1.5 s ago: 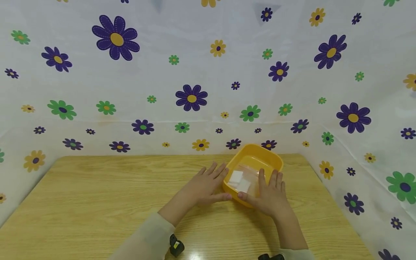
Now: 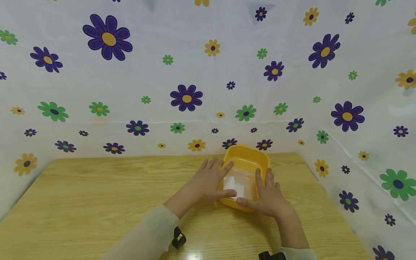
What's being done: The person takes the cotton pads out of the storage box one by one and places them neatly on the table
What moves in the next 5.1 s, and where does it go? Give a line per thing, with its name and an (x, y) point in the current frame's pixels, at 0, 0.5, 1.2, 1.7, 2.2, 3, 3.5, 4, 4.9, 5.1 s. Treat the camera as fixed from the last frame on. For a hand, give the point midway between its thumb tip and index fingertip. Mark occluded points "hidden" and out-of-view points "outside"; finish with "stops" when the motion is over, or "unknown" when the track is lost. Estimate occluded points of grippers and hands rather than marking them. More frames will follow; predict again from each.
yellow plastic storage box: (244, 178) (240, 176) (233, 177) (226, 178) (215, 179) (204, 179) (199, 180) (193, 180) (185, 181) (184, 181)
right hand: (239, 180) (237, 179) (231, 181) unknown

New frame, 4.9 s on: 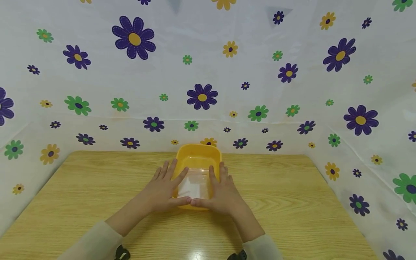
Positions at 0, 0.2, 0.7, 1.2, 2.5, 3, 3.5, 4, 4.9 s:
yellow plastic storage box: (198, 176) (196, 176) (192, 177) (188, 177) (180, 177) stops
right hand: (195, 179) (194, 179) (190, 179) (186, 179) (179, 179) (178, 180) (179, 180) (179, 180) (187, 160)

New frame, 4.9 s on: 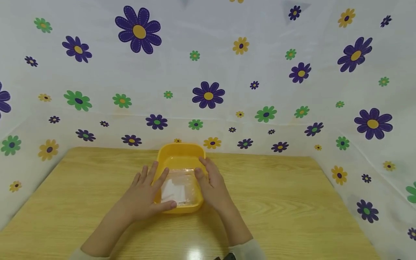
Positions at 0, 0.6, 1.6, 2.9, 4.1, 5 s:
cotton pad in clear zip bag: (178, 187) (178, 187) (178, 187) (174, 184) (180, 179) (193, 172)
right hand: (191, 160) (185, 156) (178, 161) (171, 176) (180, 167) (190, 162)

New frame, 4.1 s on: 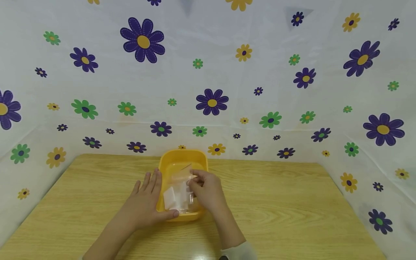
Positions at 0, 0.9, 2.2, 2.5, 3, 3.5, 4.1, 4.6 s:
cotton pad in clear zip bag: (183, 187) (195, 179) (209, 173) (212, 172) (219, 171) (224, 172) (225, 174) (223, 179)
right hand: (184, 173) (193, 168) (208, 162) (211, 162) (219, 162) (223, 162) (224, 164) (222, 168)

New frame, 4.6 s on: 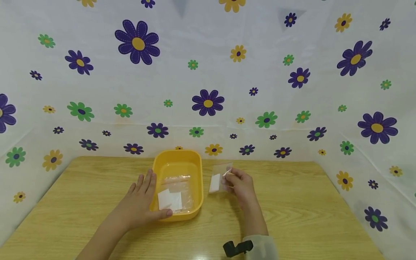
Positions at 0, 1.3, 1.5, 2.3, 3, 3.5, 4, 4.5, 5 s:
cotton pad in clear zip bag: (220, 179) (213, 185) stops
right hand: (219, 168) (216, 175) (216, 176) (215, 175) (209, 168) (205, 165) (199, 166) (193, 168) (186, 171)

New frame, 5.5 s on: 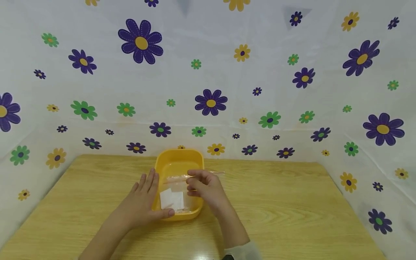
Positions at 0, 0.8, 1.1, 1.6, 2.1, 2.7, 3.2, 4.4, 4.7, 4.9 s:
cotton pad in clear zip bag: (176, 194) (176, 194) (176, 194) (176, 194) (171, 194) (172, 188) (179, 186) (200, 174) (209, 172) (213, 171)
right hand: (182, 174) (176, 173) (174, 172) (177, 172) (168, 179) (166, 176) (179, 172) (201, 163) (210, 160) (214, 159)

